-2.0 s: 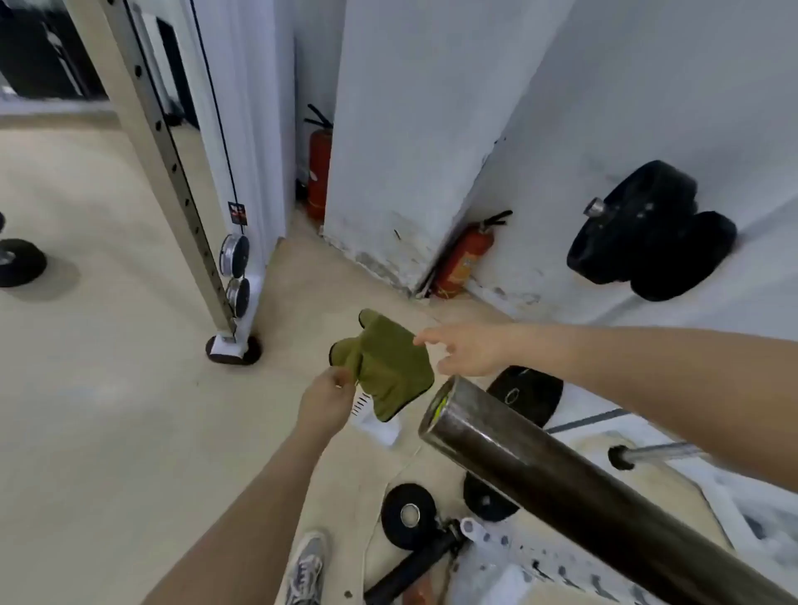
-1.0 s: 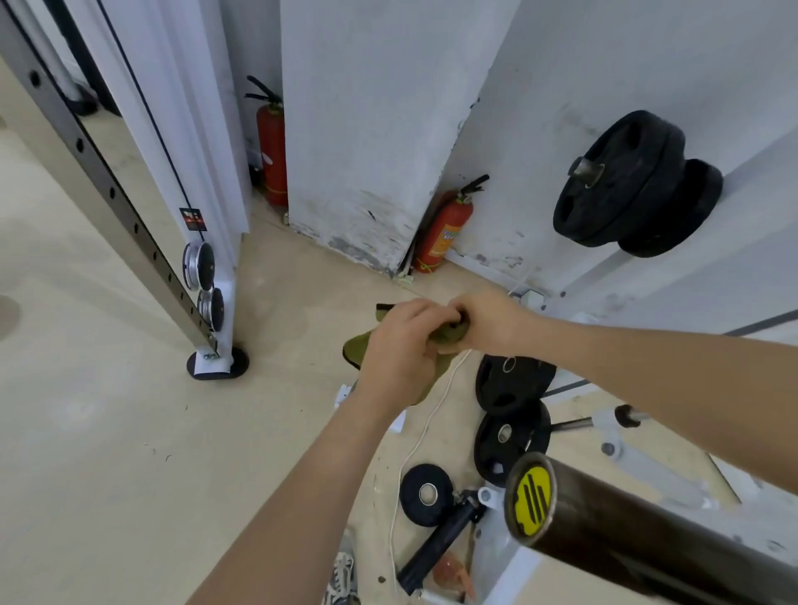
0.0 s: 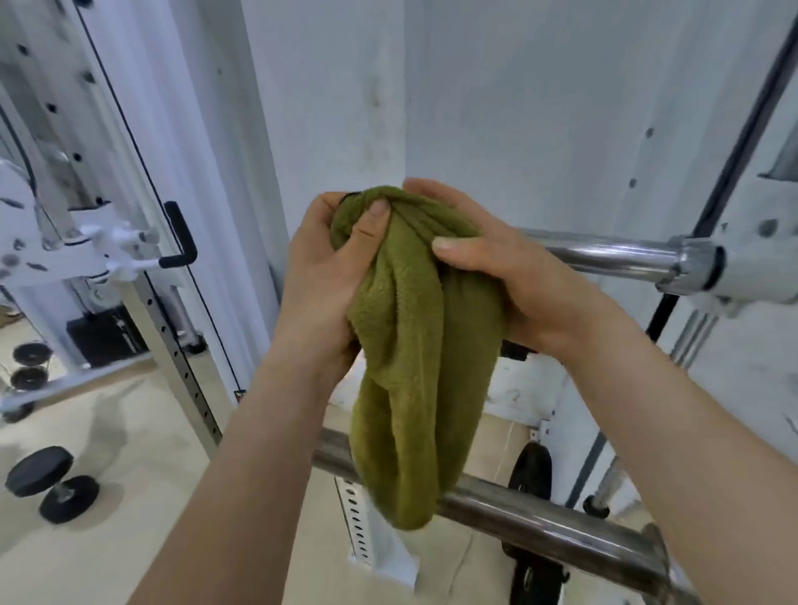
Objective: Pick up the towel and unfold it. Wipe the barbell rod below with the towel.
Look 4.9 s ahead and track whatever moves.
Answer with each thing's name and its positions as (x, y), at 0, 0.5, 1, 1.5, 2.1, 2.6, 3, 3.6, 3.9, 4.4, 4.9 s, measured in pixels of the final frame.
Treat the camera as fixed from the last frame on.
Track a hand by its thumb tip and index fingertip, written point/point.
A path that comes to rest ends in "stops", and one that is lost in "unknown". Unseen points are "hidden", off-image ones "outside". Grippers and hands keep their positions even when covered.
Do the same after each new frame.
olive green towel with black trim: (418, 343) outside outside outside outside (347, 480) (326, 525) outside (399, 503) (369, 552) (547, 578)
left hand: (385, 204)/(382, 215) (740, 535)/(706, 544) (300, 509)/(296, 534) outside/(423, 600) (364, 434)/(358, 405) (316, 382)/(302, 352) (273, 426)/(289, 412) (502, 563)/(535, 491) (373, 463)/(383, 446) (341, 491)/(360, 442) (549, 565)/(556, 505)
right hand: (429, 249)/(400, 208) outside/(664, 572) outside (371, 559)/(377, 562) outside/(529, 587) (409, 363)/(472, 325) (295, 454)/(317, 419) (567, 590)/(573, 524) (398, 491)/(414, 465) (385, 501)/(392, 466) (549, 601)/(577, 493)

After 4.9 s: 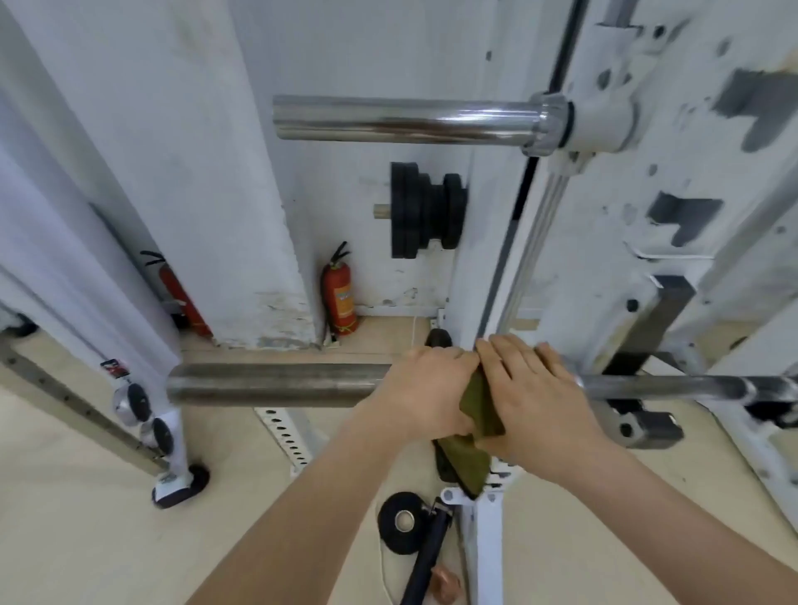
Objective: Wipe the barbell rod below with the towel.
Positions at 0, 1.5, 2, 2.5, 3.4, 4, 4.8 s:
olive green towel with black trim: (474, 424) (358, 392) (381, 446) (425, 403) (596, 431) (423, 426) (466, 444)
left hand: (475, 414)/(473, 366) (210, 328)/(222, 358) (314, 344)/(312, 365) (534, 432)/(517, 357) (597, 376)/(571, 358) (349, 360)/(336, 378) (433, 389)/(462, 343)
right hand: (477, 440)/(489, 352) (238, 398)/(248, 360) (398, 408)/(418, 366) (629, 424)/(631, 399) (672, 396)/(656, 393) (578, 432)/(576, 367) (563, 425)/(543, 379)

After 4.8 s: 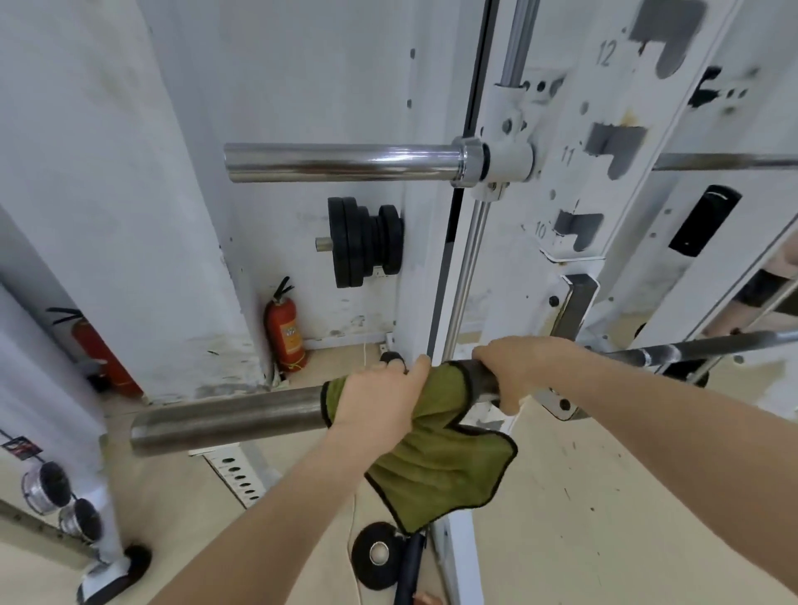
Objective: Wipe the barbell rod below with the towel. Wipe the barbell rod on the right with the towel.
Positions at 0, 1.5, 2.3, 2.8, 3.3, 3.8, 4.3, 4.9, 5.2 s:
olive green towel with black trim: (434, 443) outside outside outside outside outside outside outside outside
left hand: (397, 399)/(418, 352) outside outside (786, 304)/(774, 313) outside outside/(792, 305) (728, 322)/(727, 348) (726, 329)/(721, 352) (724, 325)/(719, 353)
right hand: (512, 409)/(490, 374) outside outside outside/(765, 312) outside outside outside/(775, 316) (776, 349)/(763, 337) outside

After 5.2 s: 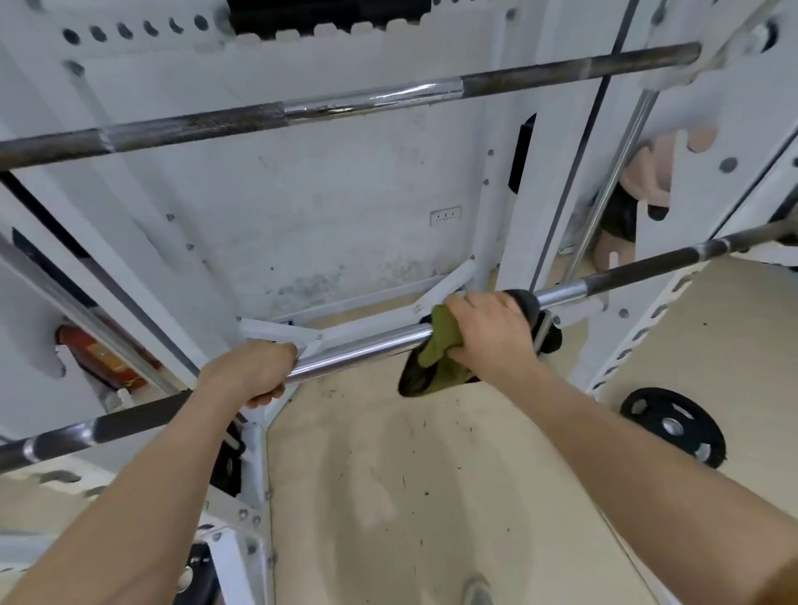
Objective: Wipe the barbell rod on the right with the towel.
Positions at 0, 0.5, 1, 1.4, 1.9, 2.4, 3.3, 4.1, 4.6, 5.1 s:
olive green towel with black trim: (443, 347) (361, 428) (571, 294) (702, 267) (752, 297) (710, 259) (260, 441) (134, 464) (347, 380) (574, 330)
left hand: (287, 349)/(279, 389) (277, 343)/(283, 337) (546, 331)/(539, 297) (703, 290)/(698, 241) (726, 243)/(721, 216) (616, 282)/(612, 255) (163, 437)/(162, 389) (122, 462)/(89, 395) (323, 385)/(304, 366) (574, 343)/(543, 280)
right hand: (456, 342)/(455, 309) (338, 386)/(330, 343) (569, 318)/(569, 277) (686, 277)/(685, 242) (729, 257)/(723, 239) (635, 300)/(636, 281) (166, 430)/(174, 409) (118, 449)/(123, 446) (361, 369)/(368, 347) (601, 326)/(614, 306)

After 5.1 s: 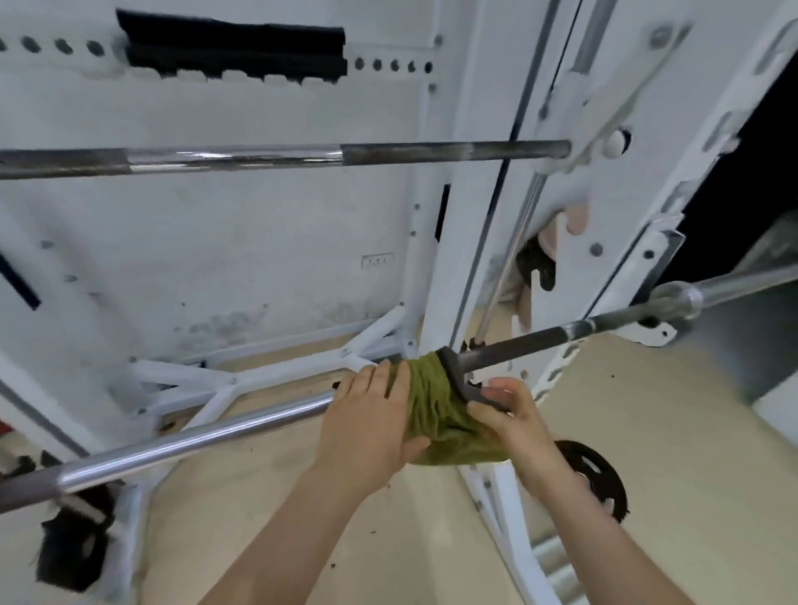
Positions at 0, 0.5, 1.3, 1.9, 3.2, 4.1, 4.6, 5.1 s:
olive green towel with black trim: (439, 412) (535, 394) (663, 312) (742, 285) (763, 290) (729, 312) (777, 287) (743, 293)
left hand: (434, 429)/(410, 356) (543, 354)/(515, 328) (648, 296)/(650, 290) (732, 263)/(720, 220) (699, 253)/(692, 230) (725, 265)/(695, 271) (733, 285)/(719, 295) (729, 280)/(710, 276)
right hand: (467, 407)/(483, 385) (578, 341)/(569, 353) (717, 277)/(716, 267) (790, 248)/outside (690, 278)/(678, 290) (724, 267)/(727, 287) outside (781, 282)/(745, 287)

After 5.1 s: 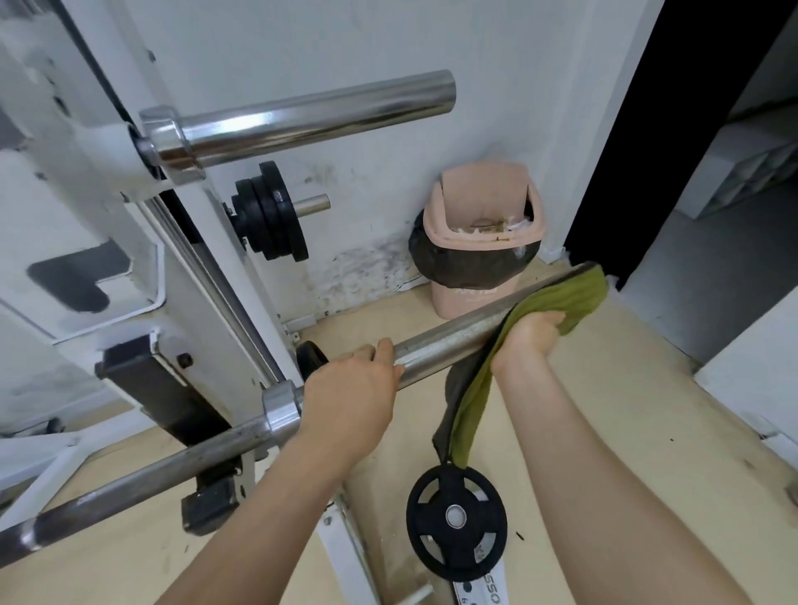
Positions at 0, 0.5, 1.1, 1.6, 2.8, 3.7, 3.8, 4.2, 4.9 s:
olive green towel with black trim: (511, 331) (293, 472) (337, 469) (317, 427) (346, 333) (359, 458) (356, 409) (519, 319) (539, 313)
left hand: (397, 357)/(386, 344) (264, 432)/(286, 386) (242, 483)/(281, 409) (239, 462)/(258, 421) (309, 437)/(303, 386) (310, 436)/(309, 411) (321, 406)/(324, 400) (440, 389)/(421, 326) (421, 377)/(419, 316)
right hand: (552, 313)/(523, 316) (314, 401)/(285, 416) (336, 391)/(336, 422) (301, 336)/(319, 360) (336, 135)/(334, 152) (327, 371)/(341, 385) (362, 350)/(370, 358) (567, 258)/(570, 284) (571, 283)/(536, 299)

